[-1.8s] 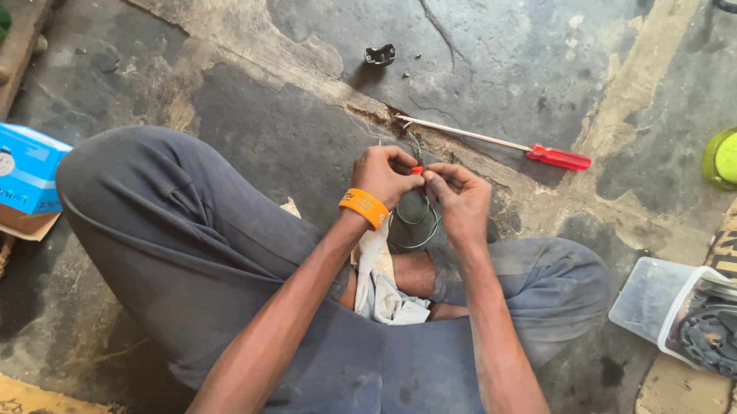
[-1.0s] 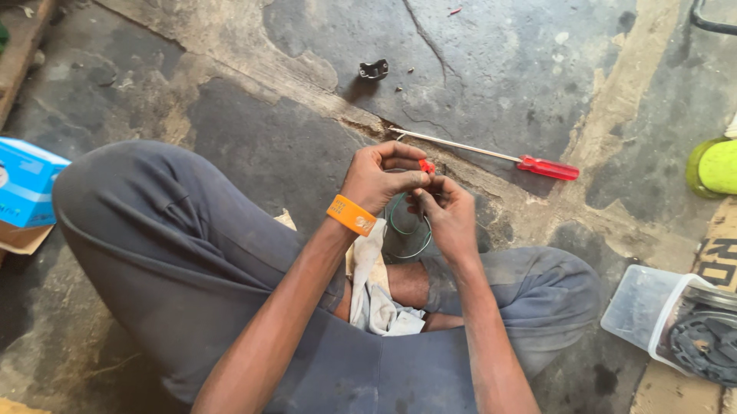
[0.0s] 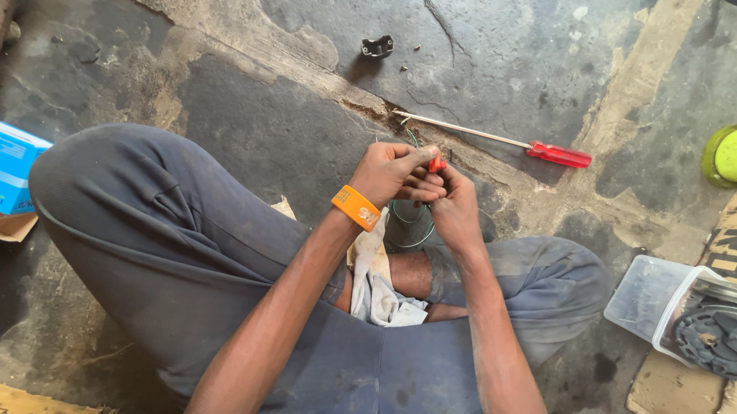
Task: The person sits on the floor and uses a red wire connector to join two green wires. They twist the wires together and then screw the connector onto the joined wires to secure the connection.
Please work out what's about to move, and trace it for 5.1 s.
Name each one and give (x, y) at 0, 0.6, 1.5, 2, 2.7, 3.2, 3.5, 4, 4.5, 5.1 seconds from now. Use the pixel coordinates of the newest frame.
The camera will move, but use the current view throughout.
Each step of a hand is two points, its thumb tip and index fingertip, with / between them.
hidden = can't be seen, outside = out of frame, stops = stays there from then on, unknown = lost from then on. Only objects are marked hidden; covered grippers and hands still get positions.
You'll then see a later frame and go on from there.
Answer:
small red plastic connector: (436, 164) (433, 162) (435, 164) (422, 161) (423, 164) (427, 168) (424, 157) (422, 154) (426, 163) (422, 157)
thin dark flat strip: hidden hidden (444, 172) (431, 178) (431, 181) (436, 188) (432, 180) (429, 184) (437, 181) (431, 189)
left hand: (431, 148)/(436, 169) (431, 165)/(429, 154) (432, 165)/(437, 156) (425, 167)/(426, 157) (426, 170)/(425, 162) (426, 171)/(425, 163) (428, 166)/(427, 155) (428, 164)/(425, 154) stops
right hand: (424, 185)/(416, 170) (438, 174)/(436, 161) (449, 169)/(446, 157) (438, 172)/(435, 162) (436, 171)/(430, 167) (438, 171)/(433, 166) (439, 169)/(434, 165) (439, 172)/(434, 169) stops

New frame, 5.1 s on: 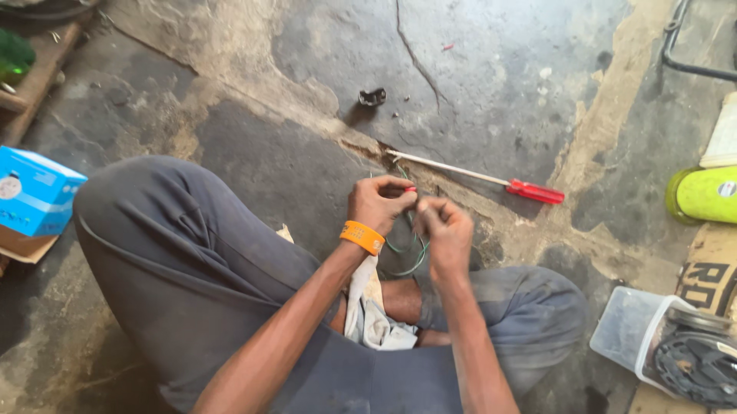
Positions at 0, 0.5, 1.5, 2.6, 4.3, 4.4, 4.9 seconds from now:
small red plastic connector: (411, 190) (410, 191) (425, 180) (414, 186) hidden hidden (402, 198)
thin dark flat strip: (419, 219) (416, 212) hidden (429, 204) hidden hidden hidden
left hand: (414, 196)/(411, 188) (413, 199)/(410, 192) (410, 175)/(426, 168) (413, 180)/(415, 177) (432, 197)/(434, 185) (430, 200)/(432, 187) (408, 194)/(411, 188)
right hand: (422, 202)/(417, 200) (423, 201)/(419, 198) (393, 218)/(388, 213) (442, 191)/(423, 187) (403, 189)/(406, 175) (404, 191)/(409, 175) (403, 198)/(406, 187)

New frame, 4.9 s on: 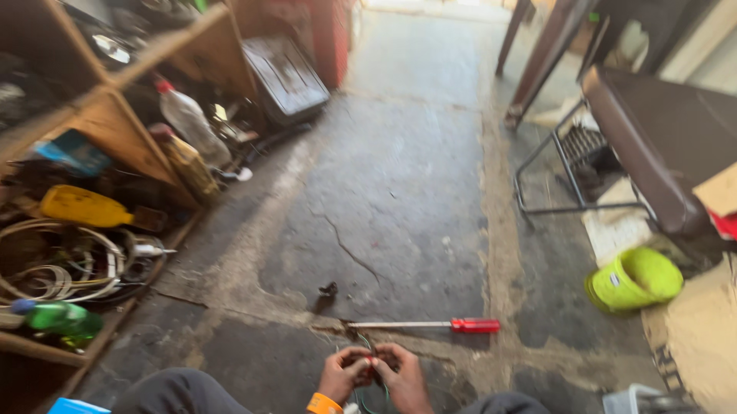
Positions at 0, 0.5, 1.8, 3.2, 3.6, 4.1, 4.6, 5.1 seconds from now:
small red plastic connector: (370, 359) (365, 362) (361, 370) (359, 340) (371, 347) (375, 351) stops
thin dark flat strip: hidden (372, 360) hidden hidden (378, 351) (382, 355) stops
left hand: (372, 353)/(375, 347) (367, 362)/(369, 352) (377, 353)/(377, 343) (369, 333)/(369, 326) (374, 349)/(375, 340) (378, 357)/(378, 348) stops
right hand: (370, 358)/(371, 347) (374, 362)/(373, 353) (353, 358)/(350, 351) (370, 340)/(368, 340) (381, 352)/(377, 345) stops

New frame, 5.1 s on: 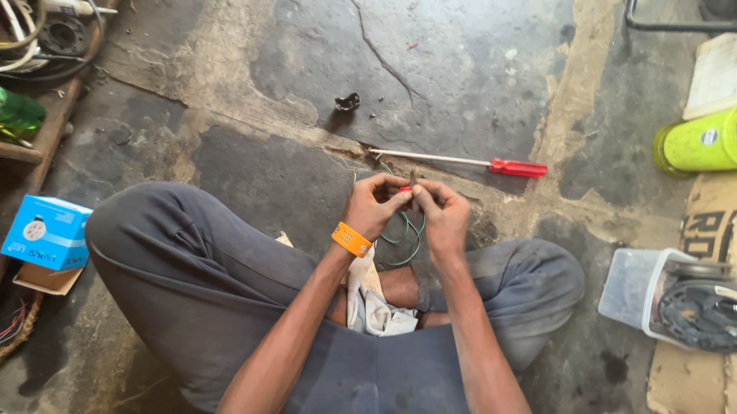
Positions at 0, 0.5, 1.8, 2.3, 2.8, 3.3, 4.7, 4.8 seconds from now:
small red plastic connector: (405, 190) (396, 189) (393, 175) (399, 178) (407, 181) (410, 192) (376, 188) (378, 189)
left hand: (410, 195)/(410, 187) (405, 194)/(397, 185) (408, 168)/(398, 162) (415, 175)/(407, 170) (413, 180)/(413, 173) (414, 194)/(416, 188) (375, 189)/(376, 179) (378, 192)/(380, 183)
right hand: (415, 191)/(413, 183) (409, 192)/(408, 185) (389, 161)/(385, 154) (403, 162)/(398, 149) (419, 188)/(416, 181) (420, 192)/(417, 187) (388, 194)/(386, 192) (390, 188)/(387, 187)

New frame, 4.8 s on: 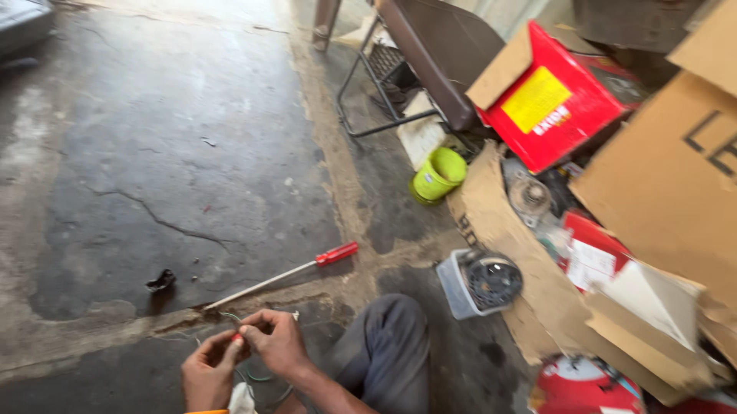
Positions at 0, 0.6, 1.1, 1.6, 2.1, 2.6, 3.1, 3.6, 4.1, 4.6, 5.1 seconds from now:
small red plastic connector: (237, 337) (232, 305) (228, 308) (225, 309) (227, 308) (234, 310) (241, 308) (232, 307) (221, 307) (208, 306) hidden
left hand: (238, 339)/(237, 331) (237, 305)/(234, 301) (235, 305)/(232, 298) (232, 304)/(229, 295) (229, 311)/(226, 303) (233, 313)/(232, 307) (243, 310)/(243, 303) (240, 280)/(231, 279) (221, 283)/(211, 280) (240, 287)/(230, 282) (176, 257)/(163, 258)
right hand: (242, 330)/(240, 330) (245, 302)/(240, 304) (232, 306)/(229, 304) (227, 308)/(222, 306) (238, 304)/(233, 305) (245, 310)/(242, 309) (249, 314)/(244, 314) (304, 262)/(292, 243) (245, 268)/(233, 262) (249, 269)/(241, 269) (239, 269)/(233, 263)

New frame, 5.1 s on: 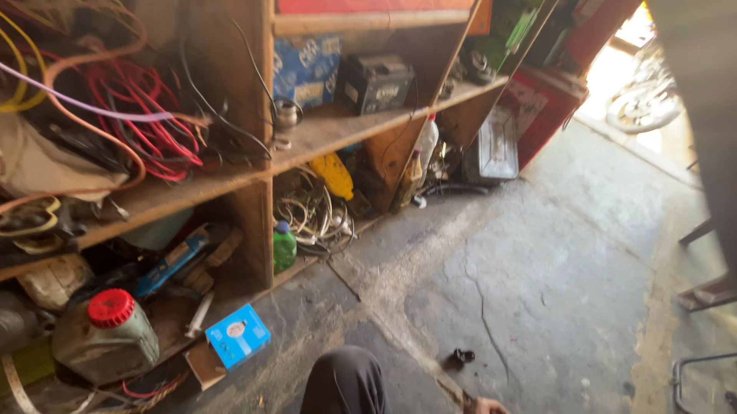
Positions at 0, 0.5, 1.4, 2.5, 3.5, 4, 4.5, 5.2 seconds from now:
left hand: (517, 378)/(505, 367) outside outside outside outside outside outside outside
right hand: outside/(509, 407) outside outside outside outside outside outside outside

